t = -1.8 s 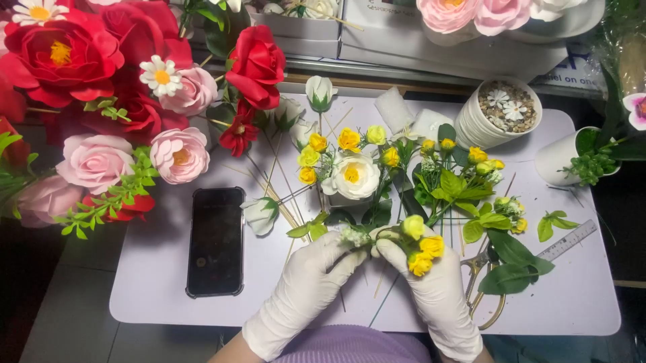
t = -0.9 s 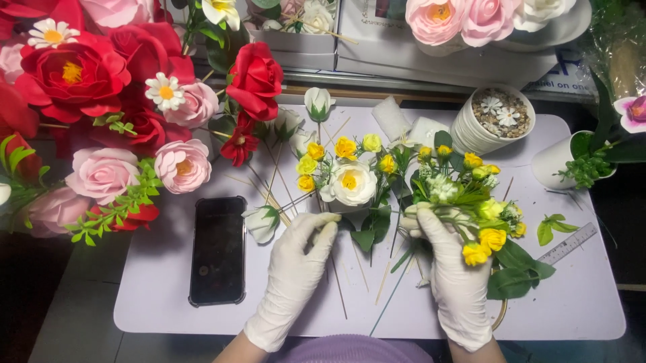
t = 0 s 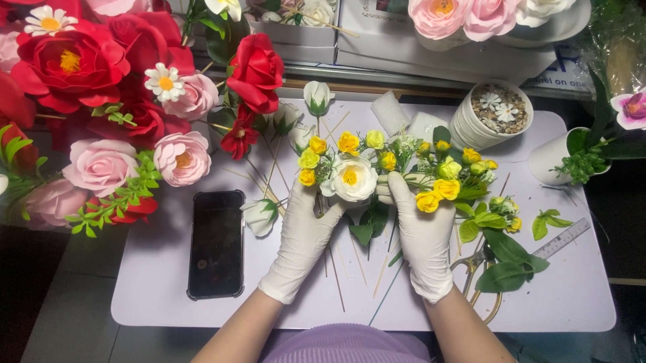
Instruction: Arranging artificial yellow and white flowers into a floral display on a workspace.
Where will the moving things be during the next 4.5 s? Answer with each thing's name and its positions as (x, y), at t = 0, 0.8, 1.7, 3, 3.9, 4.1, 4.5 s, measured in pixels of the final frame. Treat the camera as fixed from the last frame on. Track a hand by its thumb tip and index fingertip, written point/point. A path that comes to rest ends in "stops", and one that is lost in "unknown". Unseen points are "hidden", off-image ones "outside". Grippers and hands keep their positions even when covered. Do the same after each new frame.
small yellow rose sprig: (432, 185) (418, 194) (422, 191) (399, 195) stops
leafy yellow flower bunch with thick green stem: (466, 182) (466, 182) (466, 182) (466, 182) (466, 182) (468, 186) (479, 189)
left hand: (349, 199)/(319, 163) (348, 191)/(320, 166) (348, 193)/(321, 166) (349, 190)/(323, 165) (339, 233)/(342, 223) (365, 257)/(370, 246) (427, 272)/(420, 242)
right hand: (384, 175)/(395, 172) (372, 183)/(384, 181) (380, 180)/(393, 180) (357, 197)/(378, 168) (461, 216)/(449, 213) (463, 213)/(452, 211) (485, 222)/(470, 218)

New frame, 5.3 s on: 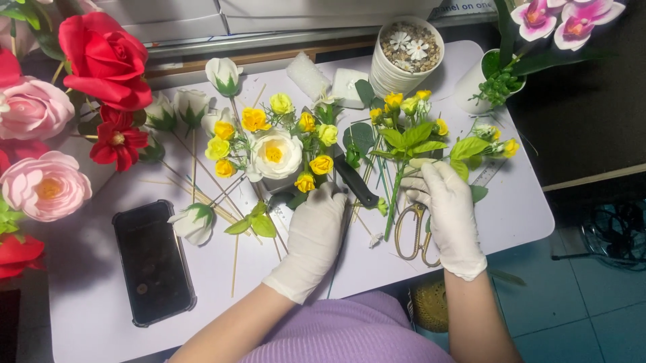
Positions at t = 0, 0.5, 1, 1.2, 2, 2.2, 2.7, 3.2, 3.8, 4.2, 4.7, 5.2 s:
white daisy sprig with green leaves: hidden hidden hidden hidden (417, 114) (382, 214) (256, 235) (256, 239) (240, 197) (227, 203) (266, 205) (278, 193)
left hand: (339, 206)/(340, 198) (330, 217)/(332, 212) (324, 230)/(327, 202) (318, 237)/(322, 215) (314, 245)/(319, 224) (316, 244)/(311, 211) (266, 235)/(264, 215) (267, 239)/(263, 221) (276, 219)/(254, 201) (273, 217)/(245, 198) (273, 220)/(252, 201) (280, 218)/(265, 207)
right hand: (425, 162)/(414, 163) (411, 170)/(399, 191) (335, 174)/(332, 165) (321, 171)/(325, 167) (391, 134)/(391, 121) (414, 210)/(391, 194) (286, 239)/(278, 215) (285, 232)/(282, 215) (278, 221)/(275, 211) (277, 224)/(273, 214) (278, 226)/(278, 218) (281, 228)/(282, 225)

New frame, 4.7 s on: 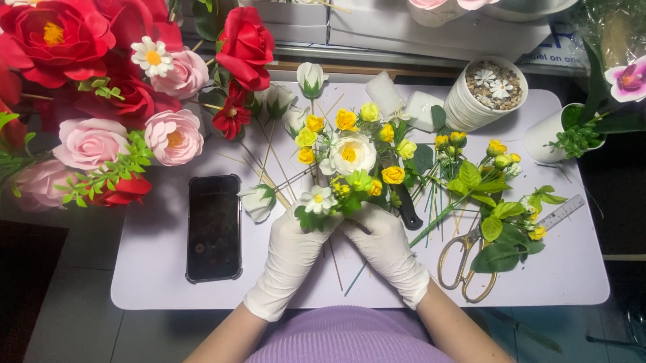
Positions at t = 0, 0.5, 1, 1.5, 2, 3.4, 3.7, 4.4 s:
white daisy sprig with green leaves: (333, 199) (345, 191) (325, 166) (319, 163) (323, 173) (390, 236) (417, 222) (452, 214)
left hand: (339, 213)/(322, 192) (343, 214)/(332, 200) (335, 211)/(326, 194) (332, 212)/(322, 194) (334, 216)/(324, 195) (344, 228)/(347, 217) (346, 232)/(355, 220) (354, 232)/(361, 221)
right hand: (338, 221)/(338, 214) (339, 224)/(339, 222) (338, 222)/(333, 217) (332, 225)/(331, 217) (331, 224)/(330, 223) (369, 249)/(371, 214) (402, 221)/(392, 210) (384, 226)/(391, 212)

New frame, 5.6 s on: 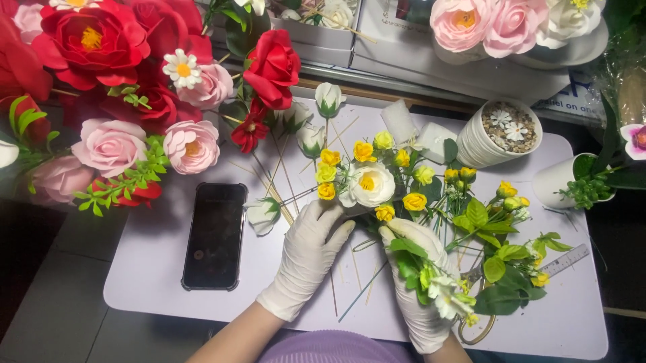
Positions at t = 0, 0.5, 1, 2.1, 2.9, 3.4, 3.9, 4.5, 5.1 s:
white daisy sprig with green leaves: (432, 277) (434, 293) (454, 275) (402, 271) (509, 121) (510, 99) (444, 81) (401, 80) (405, 80)
left hand: (351, 223)/(350, 208) (350, 236)/(354, 227) (345, 233)/(342, 211) (343, 220)/(344, 206) (374, 220)/(338, 160) (384, 220)/(360, 163) (371, 230)/(355, 178) (375, 227)/(361, 184) (376, 221)/(363, 183)
right hand: (424, 232)/(428, 218) (373, 258)/(370, 246) (382, 249)/(382, 236) (389, 311)/(387, 291) (429, 142)/(432, 144) (427, 127)/(430, 126) (388, 130)/(394, 131) (374, 145)/(379, 139) (372, 141)/(377, 142)

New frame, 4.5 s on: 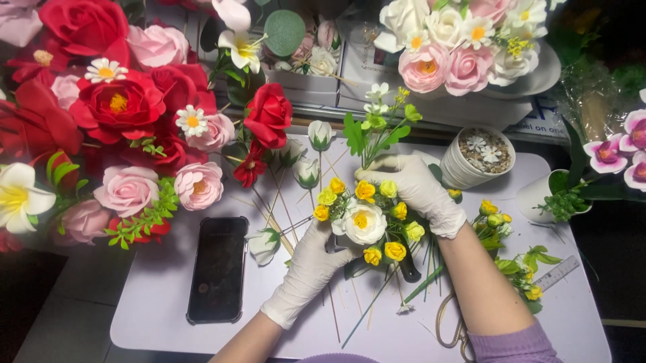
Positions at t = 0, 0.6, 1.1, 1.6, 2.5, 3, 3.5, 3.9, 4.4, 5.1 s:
white daisy sprig with green leaves: (378, 121) (383, 117) (524, 201) (397, 317) (351, 251) (360, 261) (358, 244) (360, 236) (353, 232) (355, 233)
potted white and yellow flower arrangement: (361, 222) (362, 222) (362, 216) (364, 211) (365, 210) (365, 210) (363, 213) (363, 216) (362, 215) (365, 209)
left hand: (366, 253)/(351, 212) (366, 247)/(353, 212) (382, 240)/(352, 203) (382, 235)/(349, 201) (336, 202)/(347, 189) (336, 212)/(336, 192) (353, 231)/(334, 193) (352, 228)/(332, 190) (355, 228)/(338, 197) (368, 231)/(347, 202)
right hand: (359, 177)/(364, 172) (357, 174)/(362, 174) (428, 192)/(458, 188) (374, 292)/(372, 270) (386, 297)/(387, 279) (370, 277)/(379, 256) (351, 264)/(364, 252) (353, 262)/(360, 249) (345, 251)/(359, 250) (355, 236)/(364, 235)

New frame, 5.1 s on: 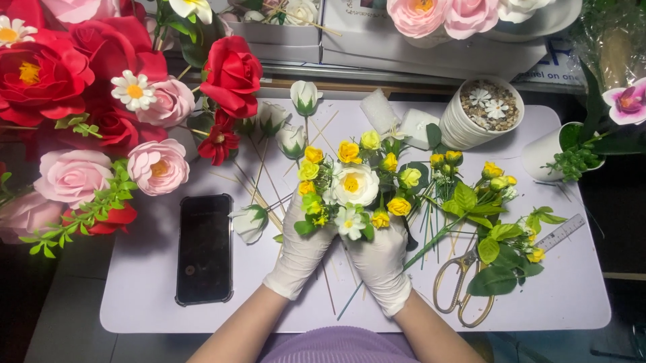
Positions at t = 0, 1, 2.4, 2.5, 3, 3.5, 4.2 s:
left hand: (357, 209)/(333, 177) (346, 218)/(325, 175) (345, 213)/(311, 179) (345, 210)/(308, 177) (344, 203)/(310, 171) (350, 206)/(319, 177) (352, 194)/(326, 169)
right hand: (344, 213)/(354, 213) (345, 207)/(356, 205) (383, 216)/(390, 201) (377, 213)/(386, 194) (398, 197)/(401, 185) (354, 206)/(372, 185) (356, 198)/(371, 183)

